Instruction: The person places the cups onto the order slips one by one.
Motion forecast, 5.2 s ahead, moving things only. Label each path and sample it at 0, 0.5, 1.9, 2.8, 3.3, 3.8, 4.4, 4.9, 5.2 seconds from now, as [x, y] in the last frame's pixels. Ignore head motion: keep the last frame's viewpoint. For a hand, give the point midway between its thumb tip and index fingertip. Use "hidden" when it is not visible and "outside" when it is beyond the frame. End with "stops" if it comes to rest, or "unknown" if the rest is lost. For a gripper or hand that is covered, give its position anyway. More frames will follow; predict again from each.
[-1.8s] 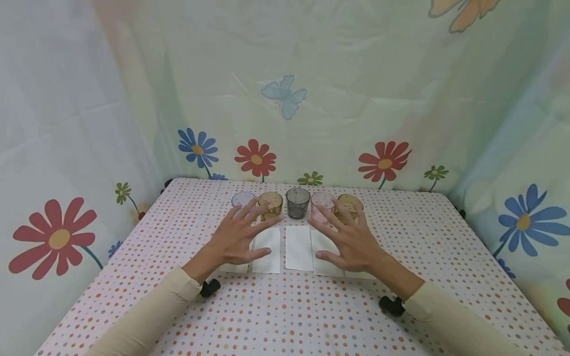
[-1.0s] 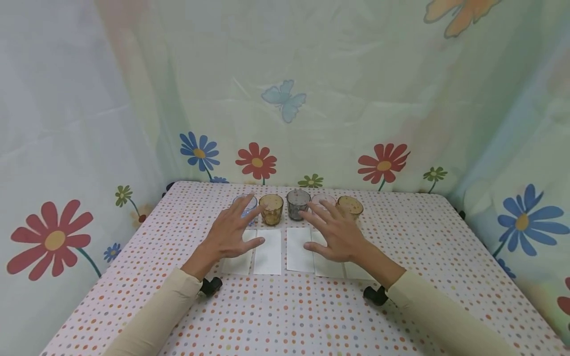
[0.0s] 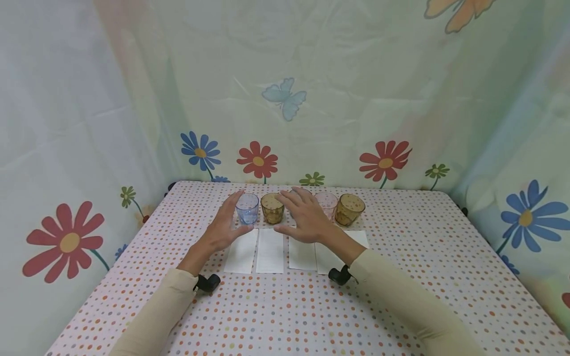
left hand: [260, 208] [248, 201] [243, 194] [248, 192] [247, 192] [247, 192] [246, 195] [243, 199] [240, 201]
right hand: [287, 211] [275, 208] [258, 204] [257, 202] unknown

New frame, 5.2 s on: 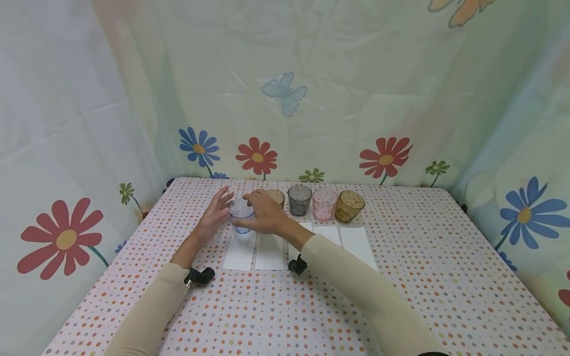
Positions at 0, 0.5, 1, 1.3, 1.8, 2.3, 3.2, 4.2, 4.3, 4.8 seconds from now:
blue translucent cup: [242, 216] [243, 221] [243, 227] [243, 230] stops
left hand: [240, 198] [238, 197] [243, 205] [244, 207] [246, 213] [251, 222] [254, 229] stops
right hand: [250, 210] [252, 215] [252, 221] [250, 224] [251, 228] [257, 227] [272, 212] [272, 201] stops

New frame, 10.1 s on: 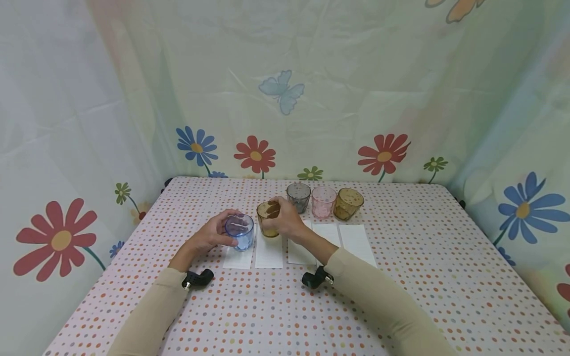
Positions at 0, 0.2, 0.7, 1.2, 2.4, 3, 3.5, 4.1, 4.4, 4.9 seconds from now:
amber translucent cup: [269, 220] [268, 223] [268, 227] stops
right hand: [278, 214] [277, 217] [276, 222] [275, 226] [276, 229] [277, 230] [275, 230] [274, 217] [281, 207] [293, 191]

